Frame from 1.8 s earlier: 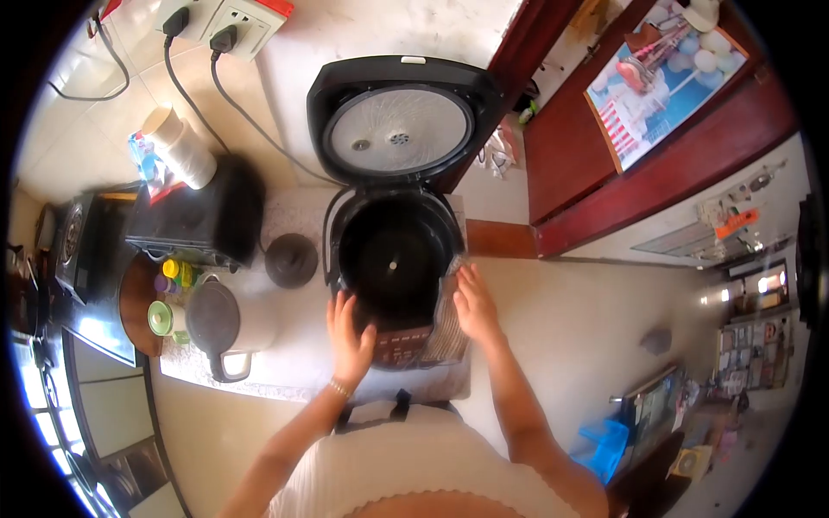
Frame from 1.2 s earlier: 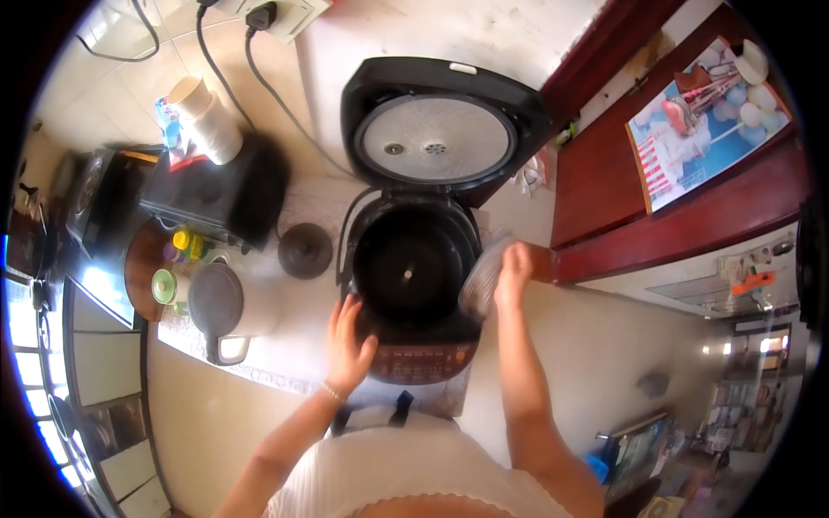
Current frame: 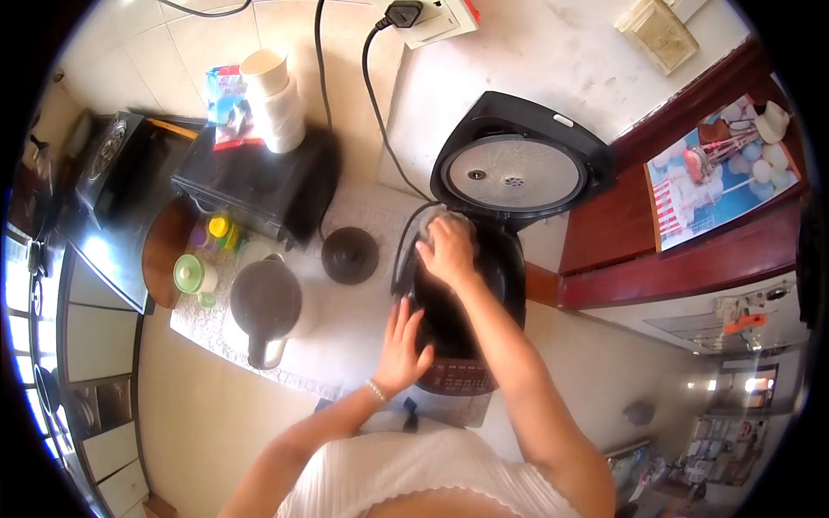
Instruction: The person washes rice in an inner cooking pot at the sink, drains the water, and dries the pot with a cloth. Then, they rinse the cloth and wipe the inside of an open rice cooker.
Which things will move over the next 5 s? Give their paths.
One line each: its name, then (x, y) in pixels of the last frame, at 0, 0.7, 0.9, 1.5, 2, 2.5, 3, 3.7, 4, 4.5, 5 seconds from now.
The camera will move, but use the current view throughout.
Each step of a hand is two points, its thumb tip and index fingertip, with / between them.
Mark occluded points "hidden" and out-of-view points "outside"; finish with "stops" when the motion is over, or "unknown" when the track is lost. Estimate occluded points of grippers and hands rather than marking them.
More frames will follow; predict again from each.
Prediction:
grey-brown cloth: (443, 225) (379, 277) (401, 307) (400, 322) (415, 330) (375, 269) (411, 393) (460, 349) (517, 332) (486, 218) (501, 238)
left hand: (427, 348)/(420, 314) (423, 350)/(392, 315) (425, 357)/(392, 323) (425, 358)/(396, 324) (424, 362)/(392, 325) (398, 367)/(376, 334) (362, 341)/(359, 324) (442, 351)/(433, 314) (426, 344)/(426, 311) (431, 340)/(434, 306) (424, 342)/(433, 312)
right hand: (422, 241)/(430, 235) (389, 263)/(394, 258) (408, 308)/(406, 298) (413, 327)/(406, 320) (438, 349)/(424, 338) (383, 281)/(379, 271) (416, 415)/(416, 413) (476, 350)/(477, 348) (539, 337)/(541, 335) (478, 237)/(480, 226) (508, 241)/(503, 231)

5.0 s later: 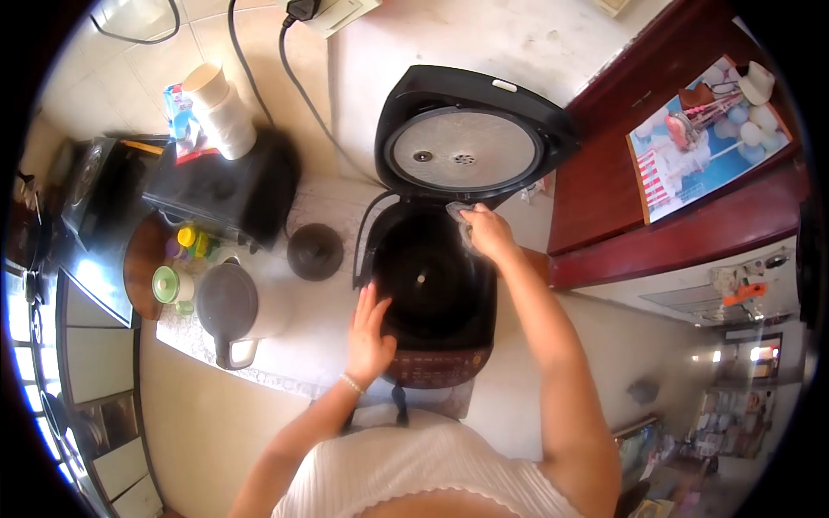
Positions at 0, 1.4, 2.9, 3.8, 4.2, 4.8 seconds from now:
grey-brown cloth: (461, 220) (477, 284) (507, 158) (492, 142) (399, 165) (426, 196)
left hand: (383, 334)/(389, 303) (380, 336)/(388, 304) (379, 338)/(393, 309) (441, 377)/(456, 335) (404, 380)/(432, 344) (405, 384)/(432, 345)
right hand: (469, 223)/(463, 212) (485, 290)/(486, 289) (471, 167)/(487, 143) (453, 159)/(464, 133) (396, 181)/(387, 170) (418, 214)/(410, 201)

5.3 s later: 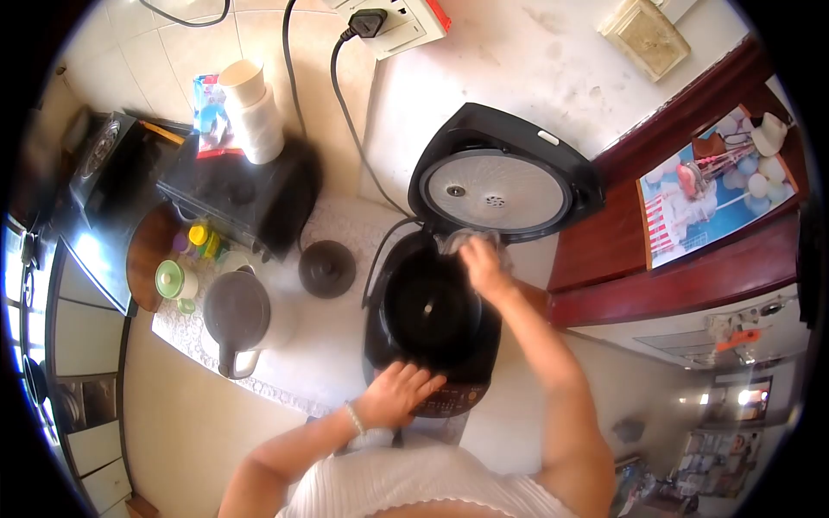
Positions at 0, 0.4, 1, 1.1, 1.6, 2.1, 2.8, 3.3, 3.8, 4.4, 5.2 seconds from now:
grey-brown cloth: (469, 242) (435, 236) (412, 247) (387, 264) (377, 266) (381, 266) (378, 298) (375, 312) (469, 352) (434, 295) (437, 325)
right hand: (471, 257)/(465, 246) (432, 254)/(431, 241) (417, 258)/(414, 241) (396, 274)/(390, 263) (389, 281)/(391, 280) (385, 287)/(385, 285) (371, 314)/(376, 303) (381, 332)/(382, 330) (490, 362)/(475, 365) (400, 308)/(394, 291) (406, 341)/(432, 335)

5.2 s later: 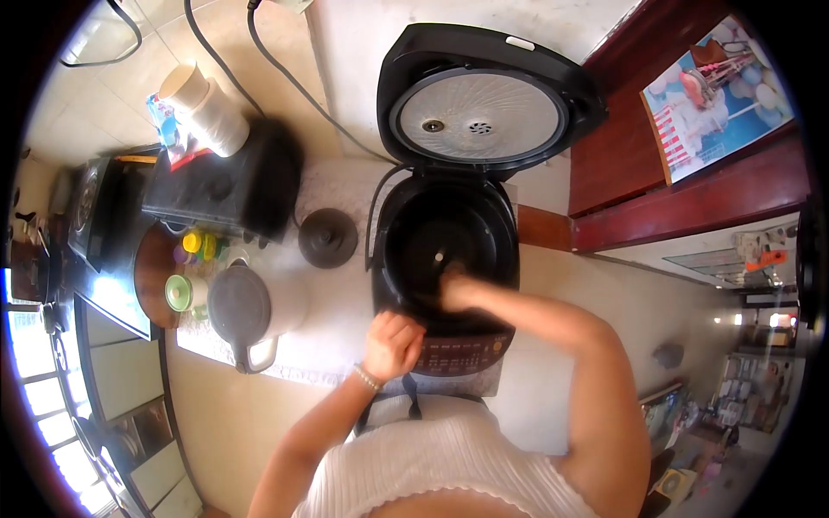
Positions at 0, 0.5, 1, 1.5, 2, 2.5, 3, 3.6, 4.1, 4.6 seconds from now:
grey-brown cloth: (451, 273) (366, 291) (416, 179) (346, 285) (427, 187) (528, 241) (443, 298) (500, 317) (450, 323) (358, 239)
left hand: (415, 333)/(419, 333) (412, 338)/(414, 335) (414, 335)/(416, 334) (413, 335)/(417, 334) (414, 335)/(418, 335) (414, 335)/(418, 334) (410, 333)/(413, 324) (398, 339)/(389, 319) (395, 355)/(374, 323) (354, 376)/(350, 358)
right hand: (419, 296)/(449, 284) (365, 303)/(356, 292) (407, 198)/(425, 181) (362, 306)/(357, 290) (454, 200)/(445, 186) (540, 248)/(541, 231) (437, 302)/(441, 303) (519, 324)/(510, 314) (455, 329)/(449, 321) (360, 250)/(356, 240)

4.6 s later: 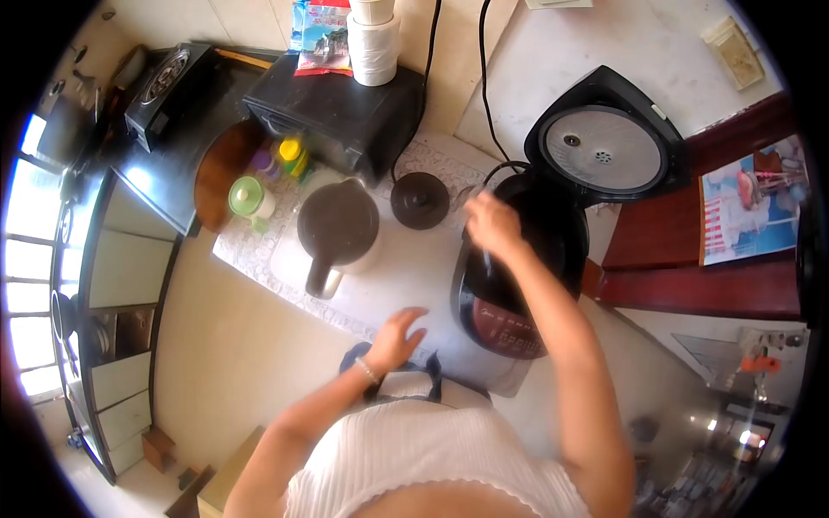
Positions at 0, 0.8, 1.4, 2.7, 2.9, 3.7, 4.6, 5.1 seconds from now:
grey-brown cloth: (473, 207) (542, 348) (438, 325) (469, 147) (437, 133) (366, 266) (444, 243) (326, 304)
white electric kettle with grey lid: (341, 228) (341, 228) (341, 225) (295, 244) (295, 245) (294, 247) (238, 263) (267, 234)
left hand: (422, 331)/(426, 312) (376, 342)/(380, 338) (329, 296)/(333, 286) (261, 280)/(263, 268) (261, 281)/(263, 269) (259, 281)/(258, 275) (184, 280)/(198, 282) (202, 253)/(204, 236)
right hand: (471, 217)/(469, 207) (520, 345)/(544, 342) (437, 343)/(456, 333) (461, 154)/(483, 152) (424, 139)/(437, 129) (359, 290)/(357, 269) (417, 254)/(431, 241) (283, 304)/(282, 296)

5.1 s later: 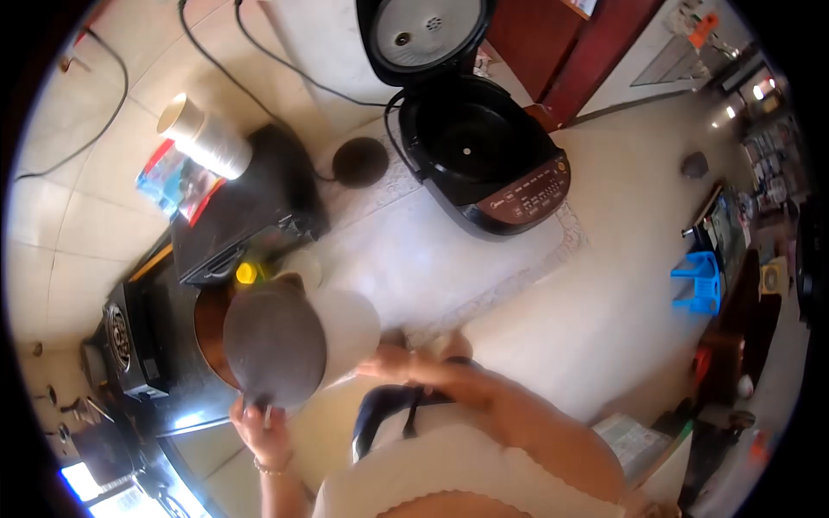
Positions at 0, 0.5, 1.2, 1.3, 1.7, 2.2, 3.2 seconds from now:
grey-brown cloth: (392, 341) (445, 286) (513, 126) (493, 108) (476, 87) (570, 153) (550, 76)
white electric kettle with grey lid: (293, 339) (362, 248) (353, 257) (350, 264) (356, 253) (363, 236) (362, 238)
left hand: (264, 403)/(252, 391) (334, 293)/(342, 315) (335, 305)/(341, 302) (332, 313)/(336, 310) (334, 306)/(354, 308) (349, 288)/(365, 290) (353, 286)/(355, 285)
right hand: (366, 376)/(359, 372) (451, 313)/(449, 299) (521, 149)/(513, 135) (503, 128)/(494, 117) (484, 93)/(473, 83) (568, 140)/(562, 140) (547, 55)/(545, 56)

